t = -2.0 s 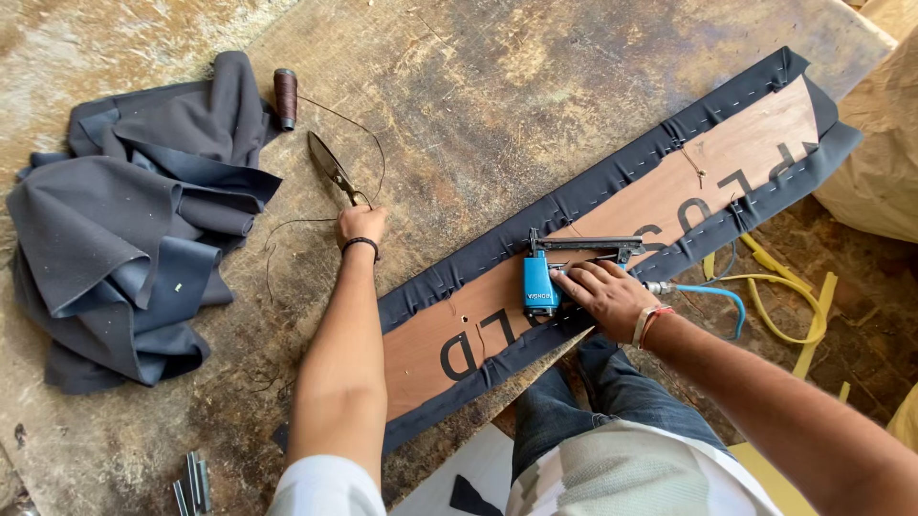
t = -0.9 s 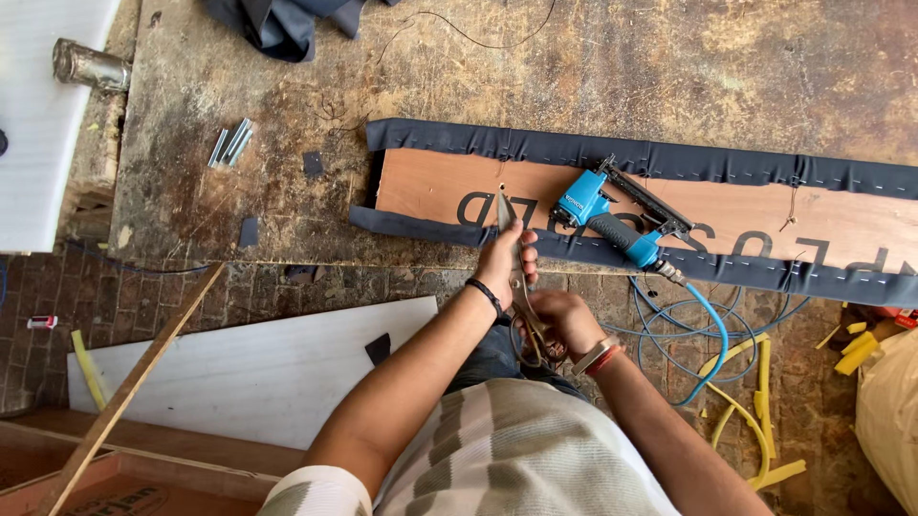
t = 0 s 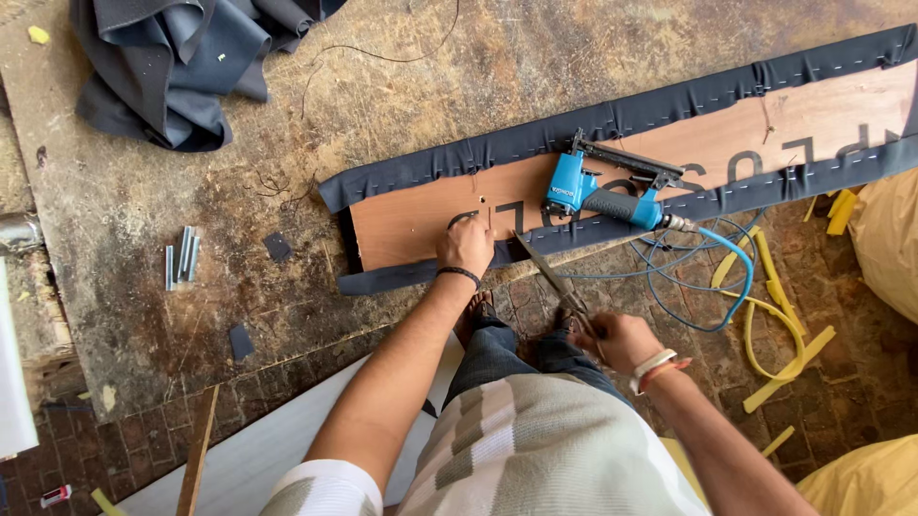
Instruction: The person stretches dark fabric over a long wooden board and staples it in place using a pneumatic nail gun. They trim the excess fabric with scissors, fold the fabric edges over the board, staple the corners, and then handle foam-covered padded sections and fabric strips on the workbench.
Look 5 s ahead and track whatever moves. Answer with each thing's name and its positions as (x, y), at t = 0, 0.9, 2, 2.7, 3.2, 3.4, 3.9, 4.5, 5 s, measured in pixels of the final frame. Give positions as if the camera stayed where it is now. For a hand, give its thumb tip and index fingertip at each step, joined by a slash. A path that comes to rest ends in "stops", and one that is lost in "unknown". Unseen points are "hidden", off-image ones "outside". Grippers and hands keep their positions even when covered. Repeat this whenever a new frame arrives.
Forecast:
large metal scissors: (564, 291) (561, 250) (538, 240) (683, 250) (679, 263) (659, 271) (661, 277) (678, 238) (632, 212)
blue pneumatic staple gun: (605, 189) (605, 189) (605, 189) (590, 187) (492, 210) (485, 212) stops
left hand: (495, 230)/(484, 231) (482, 224)/(484, 220) (477, 185)/(468, 187) (592, 220)/(610, 201) (585, 213)/(583, 202) (571, 209)/(569, 211) (566, 201)/(569, 201) (589, 140)/(580, 128) (573, 143)/(549, 138)
right hand: (570, 337)/(588, 334) (597, 279)/(616, 264) (539, 274)/(563, 281) (668, 287)/(674, 309) (698, 299)/(713, 315) (688, 306)/(706, 325) (676, 307)/(693, 324) (687, 266)/(703, 292) (649, 228)/(657, 259)

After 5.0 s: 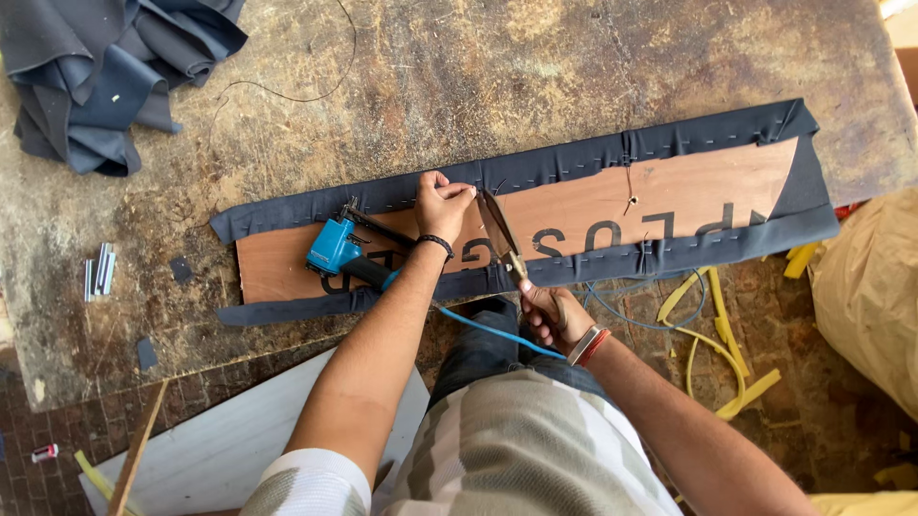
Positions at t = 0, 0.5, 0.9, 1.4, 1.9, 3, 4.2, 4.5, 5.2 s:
large metal scissors: (514, 264) (570, 278) (651, 297) (656, 271) (648, 259) (701, 283) (464, 273) (414, 314) (356, 350)
long wooden board wrapped in dark fabric: (534, 222) (534, 222) (534, 222) (534, 222) (534, 222) (534, 222) (534, 222) (504, 221) (514, 219)
left hand: (472, 186)/(447, 181) (500, 210)/(501, 209) (618, 199)/(602, 194) (600, 181)/(585, 190) (589, 185)/(580, 191) (607, 236)/(608, 239) (308, 323)/(292, 318) (307, 292)/(281, 273) (308, 281)/(314, 283)
right hand: (524, 282)/(535, 312) (568, 305)/(570, 334) (639, 325)/(635, 354) (661, 305)/(670, 330) (654, 283)/(662, 308) (734, 330)/(755, 323) (486, 304)/(513, 307) (426, 345)/(465, 351) (370, 364)/(394, 387)

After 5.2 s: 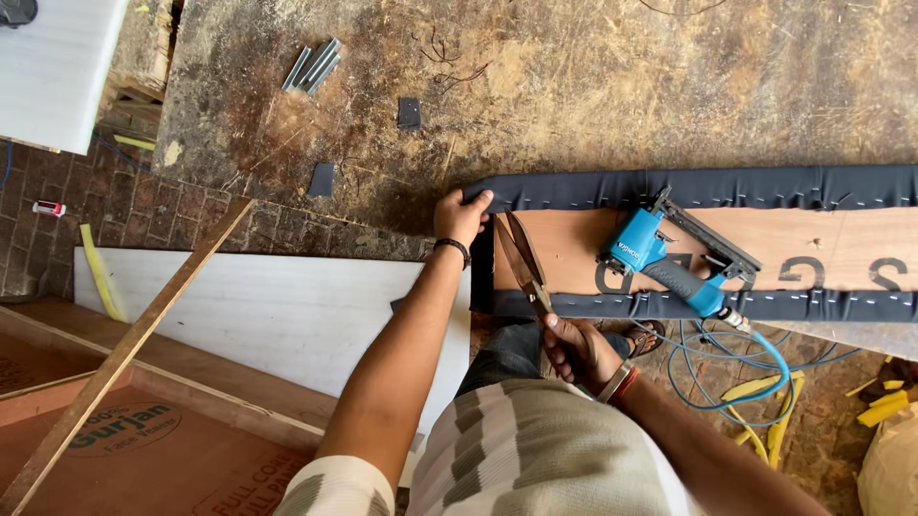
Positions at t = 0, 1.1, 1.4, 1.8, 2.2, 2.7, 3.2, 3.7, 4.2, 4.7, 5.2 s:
large metal scissors: (535, 291) (534, 280) (530, 274) (529, 269) (541, 270) (558, 201) (527, 191) (588, 227) (562, 223) (546, 209) (542, 210)
square dark fabric scrap: hidden hidden hidden hidden hidden hidden (475, 167) (425, 206) stops
left hand: (491, 193)/(487, 198) (481, 192)/(482, 198) (483, 190)/(484, 198) (481, 192)/(483, 198) (481, 195)/(480, 195) (492, 173)/(482, 167) (481, 168)/(471, 163) (465, 252)/(450, 232) (501, 281)/(494, 272) (492, 277)/(488, 275) (489, 279)/(485, 278)
right hand: (552, 314)/(556, 347) (546, 305)/(560, 336) (533, 302)/(553, 327) (535, 290)/(551, 322) (539, 306)/(548, 329) (582, 240)/(607, 219) (546, 232)/(575, 213) (640, 231)/(640, 202) (609, 205)/(605, 181) (593, 181)/(580, 168) (588, 194)/(576, 167)

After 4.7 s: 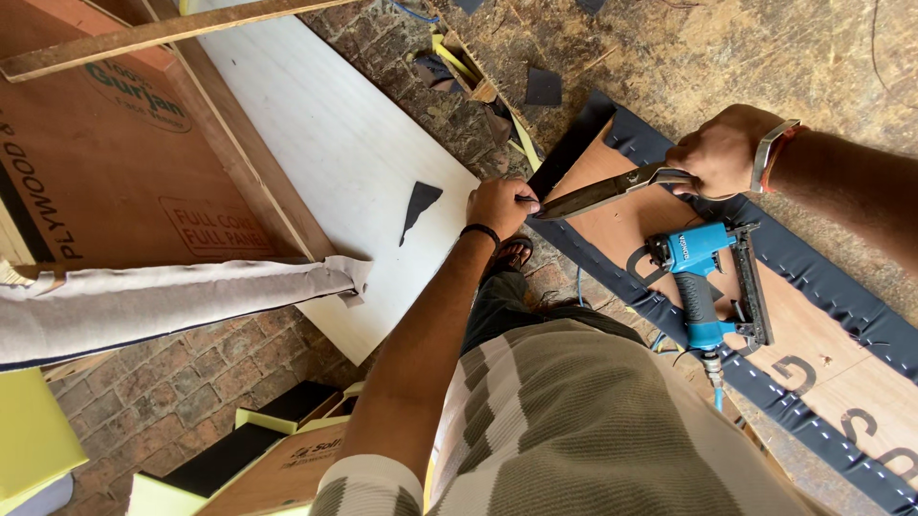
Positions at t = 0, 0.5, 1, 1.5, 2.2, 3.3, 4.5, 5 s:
large metal scissors: (628, 181) (625, 180) (618, 225) (563, 241) (570, 230) (708, 85) stops
blue pneumatic staple gun: (703, 278) (703, 278) (703, 278) (703, 278) (703, 278) (703, 278) (727, 307) (636, 233)
long wooden board wrapped in dark fabric: (786, 322) (786, 322) (786, 322) (786, 322) (786, 322) (773, 310) (823, 367) (818, 369)
tiny dark fabric scrap: hidden hidden hidden hidden (489, 139) (455, 168) stops
left hand: (536, 204)/(533, 201) (532, 204)/(529, 201) (527, 202)/(523, 200) (519, 198)/(513, 196) (502, 127)/(499, 121) (536, 196)/(540, 199) (594, 227)/(609, 186) (594, 268)/(610, 219)
right hand: (687, 187)/(685, 169) (673, 195)/(682, 167) (651, 250)/(649, 234) (569, 282)/(593, 269) (556, 270)/(578, 281) (550, 178)/(554, 201) (663, 334)/(735, 298) (612, 266)/(617, 276)

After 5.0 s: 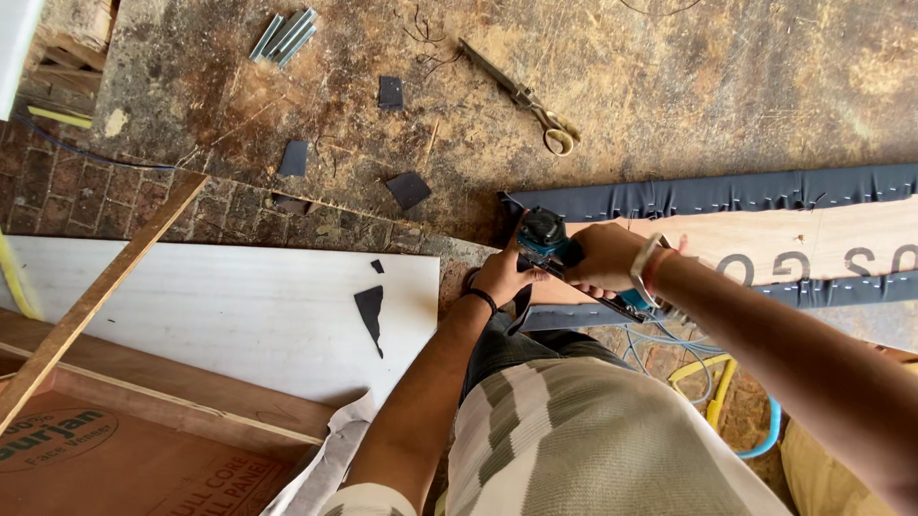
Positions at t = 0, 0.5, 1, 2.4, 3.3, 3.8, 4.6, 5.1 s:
blue pneumatic staple gun: (569, 255) (552, 251) (713, 223) (740, 262) (740, 262) (734, 239) (581, 236) (587, 228)
long wooden board wrapped in dark fabric: (767, 242) (763, 245) (789, 251) (776, 271) (779, 265) (810, 261) (820, 264) (806, 259)
left hand: (552, 275)/(532, 229) (560, 278)/(544, 245) (560, 308)/(524, 246) (514, 256)/(525, 257) (529, 249)/(549, 239) (548, 223)/(532, 229) (574, 230)/(543, 209) (544, 255)/(554, 253)
right hand: (568, 279)/(578, 282) (551, 275)/(577, 282) (693, 263)/(720, 209) (519, 285)/(544, 258) (537, 246)/(543, 253) (687, 275)/(749, 228) (573, 250)/(591, 256) (578, 245)/(600, 253)

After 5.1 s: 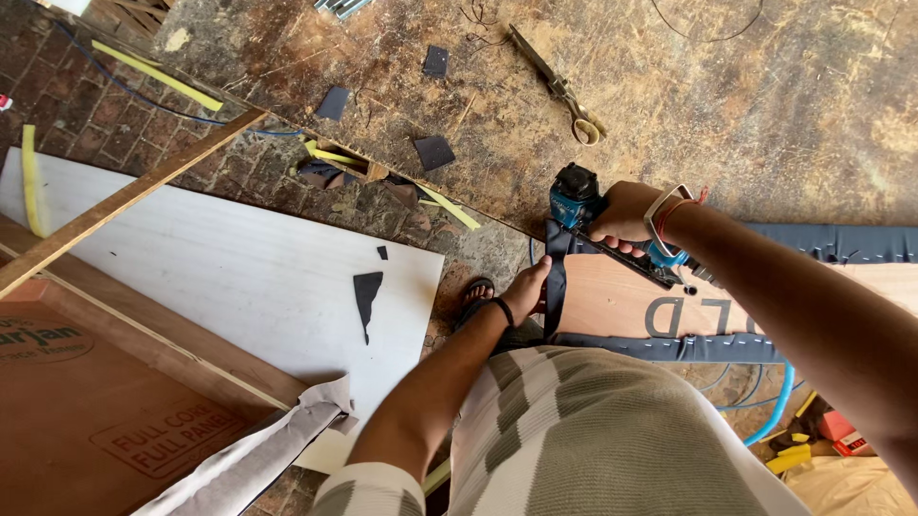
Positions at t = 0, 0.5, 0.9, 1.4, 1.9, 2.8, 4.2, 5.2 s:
blue pneumatic staple gun: (600, 215) (575, 233) (574, 246) (649, 232) (711, 230) (711, 230) (705, 224) (558, 226)
long wooden board wrapped in dark fabric: (810, 291) (807, 294) (802, 290) (800, 288) (775, 262) (751, 249) (790, 261) (771, 277)
left hand: (551, 255)/(560, 258) (571, 261)/(560, 253) (584, 295)/(572, 272) (565, 280)/(559, 272) (503, 266)/(517, 258) (525, 267)/(523, 249) (551, 255)/(535, 229) (563, 252)/(549, 224)
right hand: (587, 239)/(607, 248) (586, 256)/(607, 261) (593, 271)/(610, 277) (637, 257)/(652, 243) (622, 249)/(612, 217) (535, 236)/(545, 266) (690, 271)/(725, 217) (572, 242)/(593, 248)

